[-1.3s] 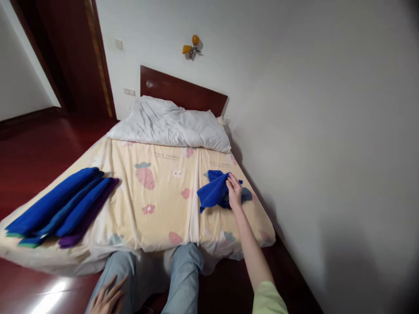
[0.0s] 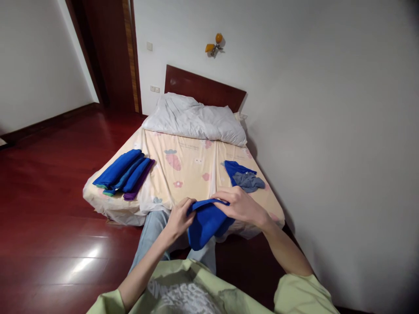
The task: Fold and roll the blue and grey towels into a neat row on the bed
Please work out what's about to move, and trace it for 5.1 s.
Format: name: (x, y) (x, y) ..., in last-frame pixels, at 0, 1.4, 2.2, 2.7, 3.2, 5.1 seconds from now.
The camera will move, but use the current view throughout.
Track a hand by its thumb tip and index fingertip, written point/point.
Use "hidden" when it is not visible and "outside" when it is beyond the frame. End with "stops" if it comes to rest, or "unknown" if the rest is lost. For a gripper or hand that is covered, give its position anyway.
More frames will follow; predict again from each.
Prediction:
blue towel: (208, 221) (172, 206) (205, 192) (209, 189) (208, 167) (190, 198)
left hand: (193, 211)/(198, 204) (115, 177)/(121, 178) (126, 158)/(123, 154) (140, 154)/(138, 152) (154, 137)/(149, 146) unknown
right hand: (215, 201)/(209, 201) (238, 220)/(238, 220) (277, 199)/(277, 199) (278, 192)/(281, 194) (258, 168)/(259, 170) (229, 182)/(230, 185)

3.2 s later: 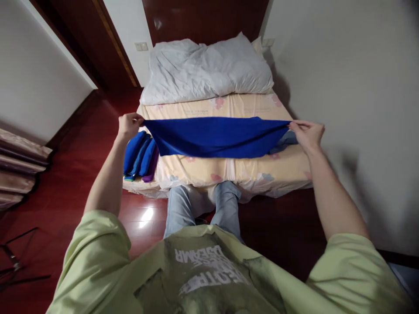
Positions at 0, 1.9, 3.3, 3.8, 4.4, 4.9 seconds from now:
blue towel: (213, 137) (205, 169) (205, 162) stops
right hand: (285, 123)/(287, 124) (247, 145)/(249, 148) (238, 148)/(245, 145) (243, 161)/(247, 155) (246, 166)/(251, 160) (227, 198)/(226, 193)

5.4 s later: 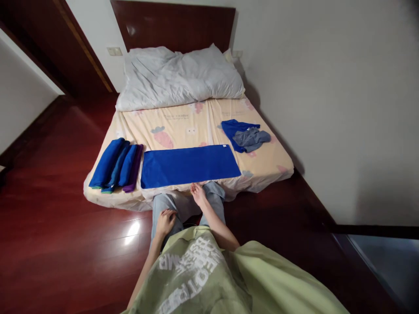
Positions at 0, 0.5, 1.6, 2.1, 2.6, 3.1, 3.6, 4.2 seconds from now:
blue towel: (190, 166) (190, 166) (190, 165) (191, 165) (192, 165) (192, 160) (193, 147) (160, 138)
left hand: (175, 214)/(178, 214) (174, 214)/(178, 214) (190, 149)/(190, 151) (192, 150)/(190, 152) (192, 146)/(190, 150) (190, 139)/(190, 144) (168, 114)/(168, 121) (95, 96)/(101, 106)
right hand: (196, 184)/(195, 185) (194, 180)/(192, 177) (194, 181)/(193, 179) (195, 181)/(193, 180) (194, 182)/(193, 180) (198, 177)/(196, 178) (221, 144)/(220, 152) (195, 103)/(203, 116)

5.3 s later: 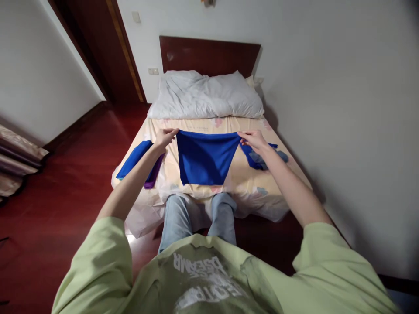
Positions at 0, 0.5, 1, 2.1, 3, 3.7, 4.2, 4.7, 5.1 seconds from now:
blue towel: (206, 156) (206, 149) (203, 171) (202, 177) (202, 177) (202, 175) (202, 172) (203, 170) (203, 166)
left hand: (180, 127)/(178, 133) (182, 158)/(181, 160) (184, 184)/(183, 188) (188, 158)/(189, 159) (187, 156)/(188, 156) (187, 154)/(185, 155) (186, 151)/(187, 150) (197, 157)/(195, 151) (197, 173)/(197, 166)
right hand: (235, 131)/(240, 136) (228, 157)/(233, 163) (222, 185)/(223, 187) (215, 160)/(212, 159) (214, 157)/(213, 155) (214, 155)/(215, 154) (215, 152)/(214, 152) (208, 156)/(211, 151) (207, 174)/(206, 166)

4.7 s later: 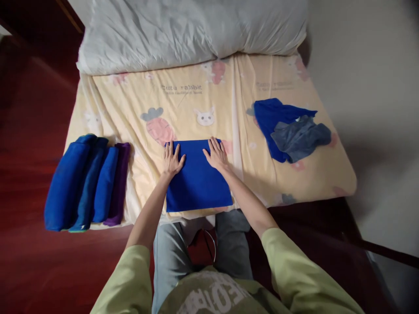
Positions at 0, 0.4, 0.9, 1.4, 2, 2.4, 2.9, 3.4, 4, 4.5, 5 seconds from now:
blue towel: (197, 175) (197, 175) (196, 182) (196, 181) (197, 177) (197, 183) stops
left hand: (185, 155)/(180, 143) (189, 189)/(187, 174) (169, 217)/(176, 204) (169, 212)/(177, 202) (167, 208)/(172, 200) (163, 212)/(169, 206) (164, 214)/(166, 208) (165, 205)/(167, 201) stops
right hand: (204, 151)/(207, 140) (204, 188)/(201, 174) (228, 212)/(219, 204) (228, 205)/(221, 199) (231, 203)/(224, 197) (235, 209)/(226, 206) (231, 207)/(227, 201) (230, 199)/(227, 197) (227, 195)/(225, 195) stops

